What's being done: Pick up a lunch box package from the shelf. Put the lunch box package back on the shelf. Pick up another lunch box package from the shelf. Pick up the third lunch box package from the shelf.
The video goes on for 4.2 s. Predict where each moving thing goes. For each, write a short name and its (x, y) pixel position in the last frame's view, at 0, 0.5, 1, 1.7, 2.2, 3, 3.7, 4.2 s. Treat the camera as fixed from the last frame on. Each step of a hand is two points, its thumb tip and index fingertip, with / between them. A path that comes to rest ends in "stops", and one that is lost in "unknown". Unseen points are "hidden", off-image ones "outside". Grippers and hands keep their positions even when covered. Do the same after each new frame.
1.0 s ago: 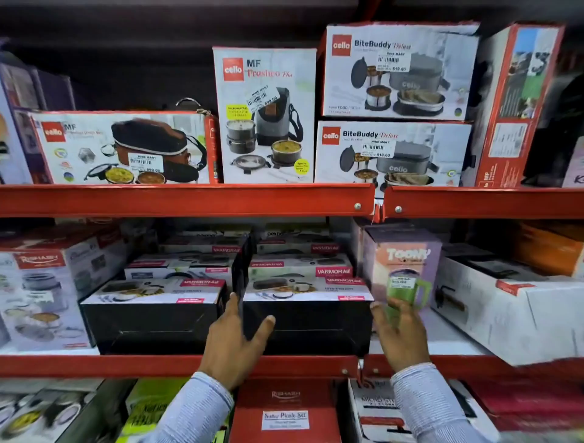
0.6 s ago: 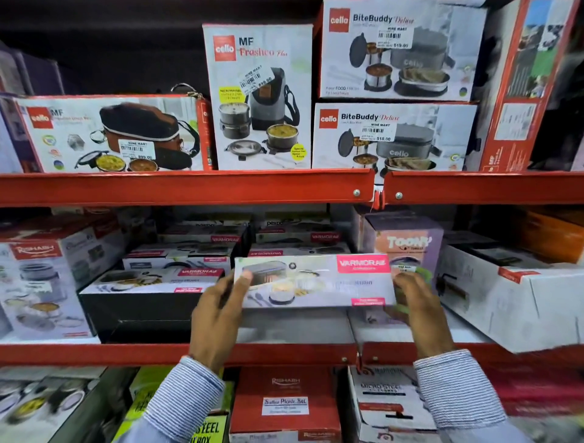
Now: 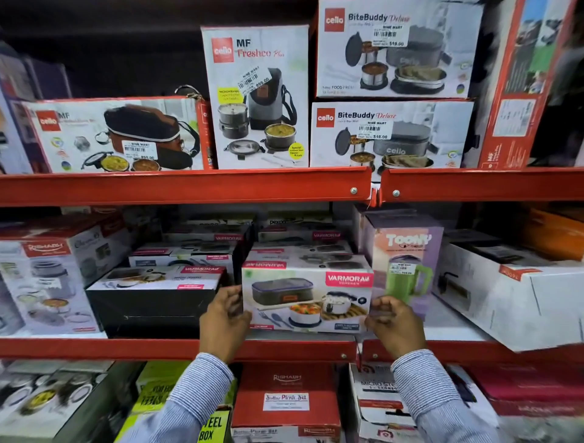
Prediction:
Varmora lunch box package: (155, 301) (155, 301) (144, 302) (124, 295) (162, 299) (165, 305) (158, 304) (158, 304)
left hand: (250, 315)/(243, 291) (237, 326)/(231, 301) (99, 312)/(79, 295) (59, 271)/(55, 294) (104, 325)/(101, 303) (103, 329)/(103, 308) (202, 338)/(206, 323) (268, 326)/(242, 300)
right hand: (362, 324)/(370, 310) (361, 318)/(367, 308) (207, 302)/(226, 284) (195, 267)/(208, 284) (212, 320)/(222, 309) (210, 333)/(226, 313) (321, 333)/(328, 318) (351, 334)/(366, 305)

